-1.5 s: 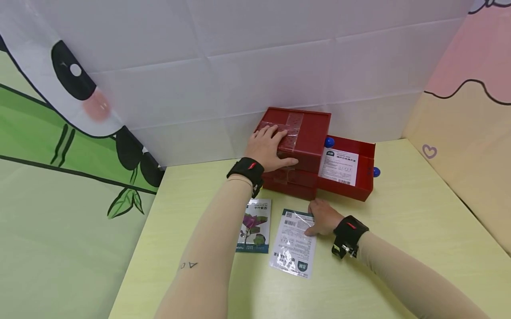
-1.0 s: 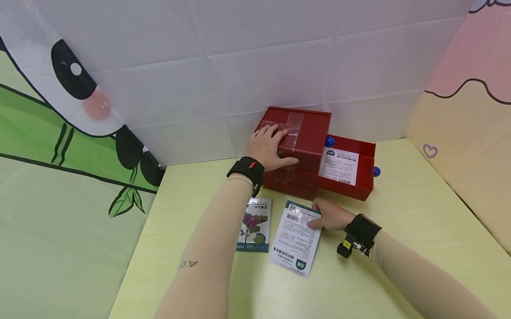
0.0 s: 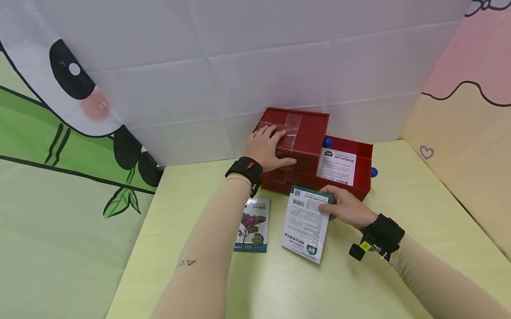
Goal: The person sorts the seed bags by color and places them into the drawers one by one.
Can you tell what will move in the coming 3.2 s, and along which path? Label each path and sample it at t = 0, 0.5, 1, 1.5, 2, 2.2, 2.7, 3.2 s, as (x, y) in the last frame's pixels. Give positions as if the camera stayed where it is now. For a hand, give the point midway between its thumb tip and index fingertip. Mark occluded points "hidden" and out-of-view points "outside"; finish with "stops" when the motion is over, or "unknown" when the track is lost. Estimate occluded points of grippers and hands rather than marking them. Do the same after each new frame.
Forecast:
white seed packet with printed text: (307, 223) (316, 222) (332, 216) (350, 200) (361, 176) (362, 168) (366, 150) hidden
right hand: (309, 203) (316, 193) (334, 184) (353, 169) (367, 147) (369, 140) (372, 125) unknown

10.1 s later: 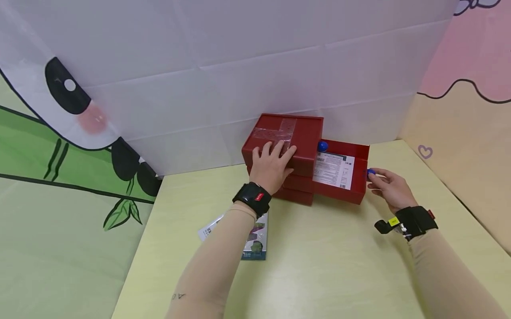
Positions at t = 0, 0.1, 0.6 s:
right hand: (362, 172) (362, 171) (352, 174)

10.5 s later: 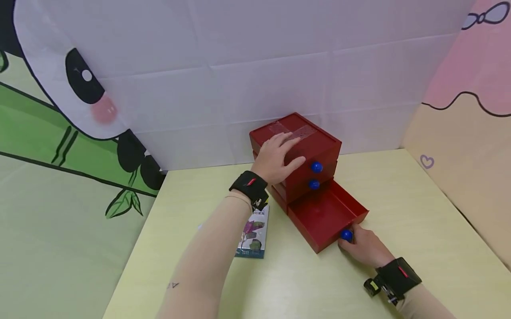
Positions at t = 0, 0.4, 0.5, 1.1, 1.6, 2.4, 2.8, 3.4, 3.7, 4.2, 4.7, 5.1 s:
seed packet with purple flower picture: (253, 233) (253, 233) (253, 233) (251, 231) (249, 230) (254, 229) (259, 229) (280, 225) (296, 225) (311, 224) (322, 210) (332, 203)
red drawer with blue knob: (327, 215) (328, 217) (328, 218) (331, 233) stops
left hand: (292, 149) (250, 176) (243, 187) (239, 228) (240, 232) (238, 220) (239, 219) (262, 216) (278, 216) (290, 212) (282, 183) (290, 164)
right hand: (333, 232) (341, 243) (343, 244) (347, 213) (331, 203) (329, 205) (328, 205) (321, 202) (312, 201) (315, 198) (335, 186) (348, 180)

